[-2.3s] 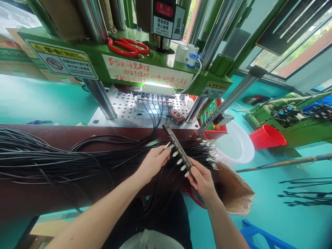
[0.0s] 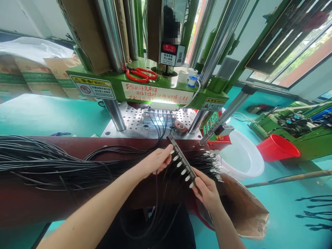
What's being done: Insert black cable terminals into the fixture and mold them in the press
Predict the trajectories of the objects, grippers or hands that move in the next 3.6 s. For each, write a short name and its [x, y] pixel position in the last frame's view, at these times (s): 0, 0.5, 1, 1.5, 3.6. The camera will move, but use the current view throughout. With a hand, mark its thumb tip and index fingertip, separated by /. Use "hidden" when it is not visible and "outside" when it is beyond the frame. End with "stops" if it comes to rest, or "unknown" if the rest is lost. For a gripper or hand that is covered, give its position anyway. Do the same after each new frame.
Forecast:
bunch of black cables: [170, 187] [169, 177] [168, 171] stops
left hand: [173, 147]/[167, 161] [156, 147]/[152, 146] [156, 150]/[154, 148] [155, 150]/[154, 147] [164, 122]/[174, 127]
right hand: [195, 176]/[190, 168] [191, 166]/[189, 163] [160, 107]/[161, 105] [162, 116]/[161, 113] unknown

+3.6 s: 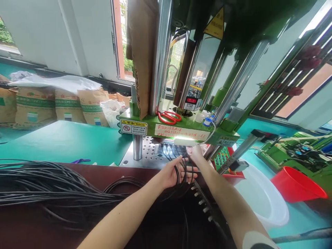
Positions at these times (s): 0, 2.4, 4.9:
bunch of black cables: [186, 216] [189, 224] [173, 168]
left hand: [182, 155]/[191, 160] [152, 241]/[148, 242] [165, 149]/[165, 146]

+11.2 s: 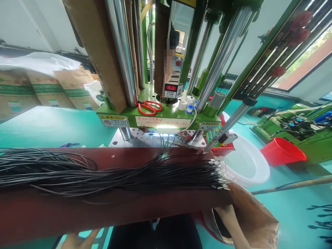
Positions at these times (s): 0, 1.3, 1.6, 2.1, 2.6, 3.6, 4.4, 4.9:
metal fixture bar: [183, 146] [183, 146] [183, 146] hidden hidden hidden [184, 144] [189, 162]
bunch of black cables: hidden hidden hidden [189, 168] [203, 178] [183, 222] [171, 204] [175, 207]
left hand: [100, 218]/[92, 213] outside/[135, 222] [185, 179]/[179, 154] [182, 164]/[178, 165] [188, 183]/[185, 184] [191, 195]/[192, 206] [181, 182]/[178, 183] [190, 185]/[187, 189]
right hand: [213, 200]/[213, 188] [233, 194]/[229, 183] [240, 193]/[237, 183] [229, 199]/[224, 190] [220, 195]/[210, 166] [181, 185]/[168, 178] [191, 150]/[187, 145] [201, 184]/[194, 172]

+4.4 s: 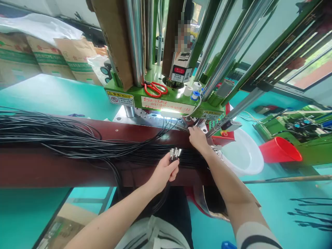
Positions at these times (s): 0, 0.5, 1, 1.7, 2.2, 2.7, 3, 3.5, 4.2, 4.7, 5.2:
metal fixture bar: [186, 129] [191, 145] [194, 147] [191, 148] [188, 146] [188, 147] [187, 147] [186, 148] [181, 151] [177, 152] [180, 152]
bunch of black cables: [169, 176] [171, 180] [172, 181] [171, 182] [170, 186] [171, 187] [169, 190] [168, 188] [169, 190] [167, 190] [170, 190]
left hand: [180, 160]/[177, 160] [188, 164]/[185, 167] [193, 170]/[190, 174] [193, 166]/[187, 168] [191, 166]/[185, 169] [189, 160]/[185, 166] [190, 162]/[185, 169] [180, 162]/[178, 163] [182, 160]/[176, 161] [179, 157]/[175, 161] [176, 154]/[172, 158]
right hand: [192, 134]/[189, 130] [198, 164]/[193, 153] [200, 163]/[194, 154] [199, 163]/[192, 154] [196, 166]/[191, 155] [197, 166]/[191, 156] [197, 167]/[190, 157] [196, 167]/[190, 157] [193, 168]/[185, 159] [190, 171]/[185, 159] [193, 168]/[186, 159]

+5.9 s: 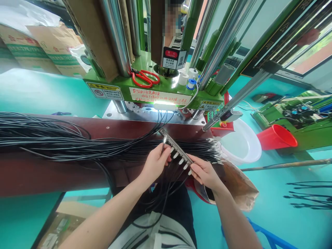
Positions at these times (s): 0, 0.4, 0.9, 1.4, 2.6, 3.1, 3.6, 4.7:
metal fixture bar: [176, 147] [177, 147] [175, 148] [183, 140] [173, 132] stops
bunch of black cables: [169, 185] [169, 184] [167, 185] [178, 171] [176, 156] stops
left hand: [170, 148]/[169, 150] [165, 149]/[167, 155] [166, 147]/[165, 154] [166, 148]/[164, 148] [144, 127]/[144, 128] stops
right hand: [191, 163]/[184, 154] [192, 164]/[184, 154] [189, 165]/[183, 154] [198, 146]/[194, 142] [186, 128]/[181, 128] stops

